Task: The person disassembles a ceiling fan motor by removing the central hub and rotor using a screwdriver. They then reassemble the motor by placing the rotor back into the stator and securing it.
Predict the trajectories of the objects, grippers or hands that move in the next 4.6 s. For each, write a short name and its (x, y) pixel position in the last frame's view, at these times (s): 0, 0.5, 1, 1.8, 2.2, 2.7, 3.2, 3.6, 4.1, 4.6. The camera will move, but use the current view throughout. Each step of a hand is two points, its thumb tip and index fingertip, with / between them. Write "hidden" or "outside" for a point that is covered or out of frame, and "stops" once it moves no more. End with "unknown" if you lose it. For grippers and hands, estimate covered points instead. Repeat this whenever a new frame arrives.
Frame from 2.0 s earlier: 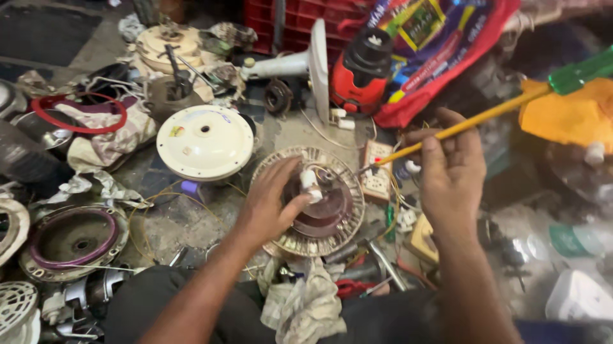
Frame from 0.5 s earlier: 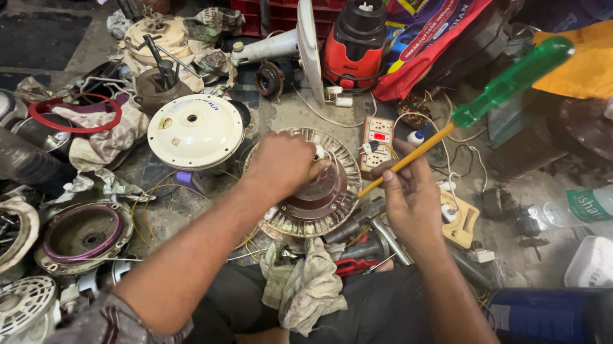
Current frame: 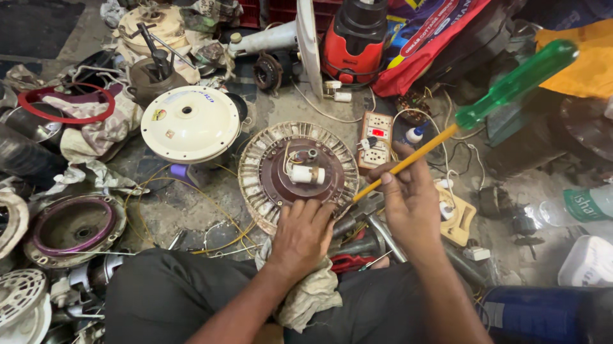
green-handled screwdriver with yellow shaft: (460, 124) (493, 144) (500, 168) (480, 128) (470, 123) (442, 113) (433, 122) (415, 106) (407, 126) (430, 138)
left hand: (331, 227)/(333, 204) (339, 220)/(339, 211) (335, 219)/(339, 211) (297, 216)/(292, 198) (297, 217)/(293, 199) (298, 216)/(295, 198) (298, 215)/(294, 197) (323, 161)/(315, 131) (329, 155)/(330, 147) (327, 155)/(310, 130)
right hand: (384, 174)/(395, 145) (409, 178)/(427, 144) (434, 182)/(450, 156) (398, 166)/(410, 144) (389, 166)/(399, 145) (368, 160)/(378, 139) (370, 165)/(375, 140) (365, 160)/(375, 144) (530, 33)/(457, 40) (580, 63)/(494, 65)

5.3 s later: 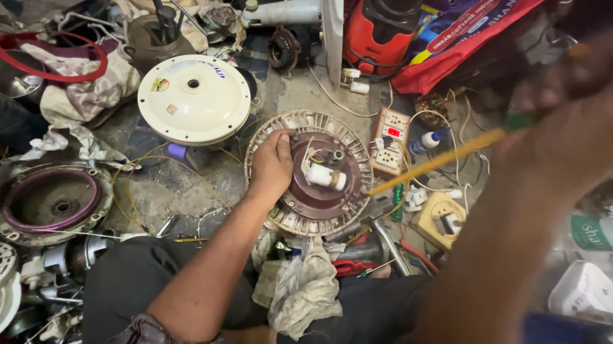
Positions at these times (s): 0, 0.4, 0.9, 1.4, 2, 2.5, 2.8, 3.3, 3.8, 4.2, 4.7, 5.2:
green-handled screwdriver with yellow shaft: (488, 140) (493, 152) (492, 162) (488, 162) (517, 171) (500, 157) (497, 153) (483, 149) (488, 160) (508, 160) (512, 171) (492, 171)
left hand: (283, 138)/(290, 134) (287, 139)/(294, 134) (285, 140)/(293, 137) (283, 142)/(291, 139) (288, 167)/(271, 142) (285, 122)/(285, 125) (286, 130)/(288, 127) (288, 130)/(293, 125) (286, 138)/(292, 130) (277, 143)/(279, 133) (282, 130)/(284, 124) (281, 135)/(283, 127)
right hand: (609, 73)/(567, 89) (571, 95)/(546, 116) (580, 132)/(550, 140) (596, 133)/(565, 159) outside/(612, 152) outside/(580, 129) outside/(591, 108) outside/(588, 128) (595, 118)/(560, 149) outside/(599, 141) outside/(608, 158) outside/(594, 151)

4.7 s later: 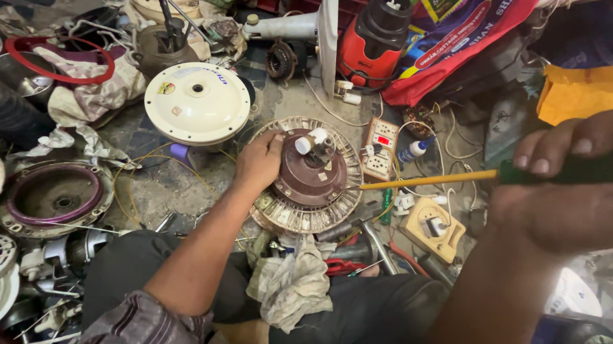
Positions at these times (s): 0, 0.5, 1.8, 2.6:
green-handled screwdriver with yellow shaft: (488, 175) (470, 175) (452, 161) (456, 185)
right hand: (612, 144)/(569, 163) (603, 141)/(557, 157) (552, 141)/(534, 163) (553, 174)/(548, 199)

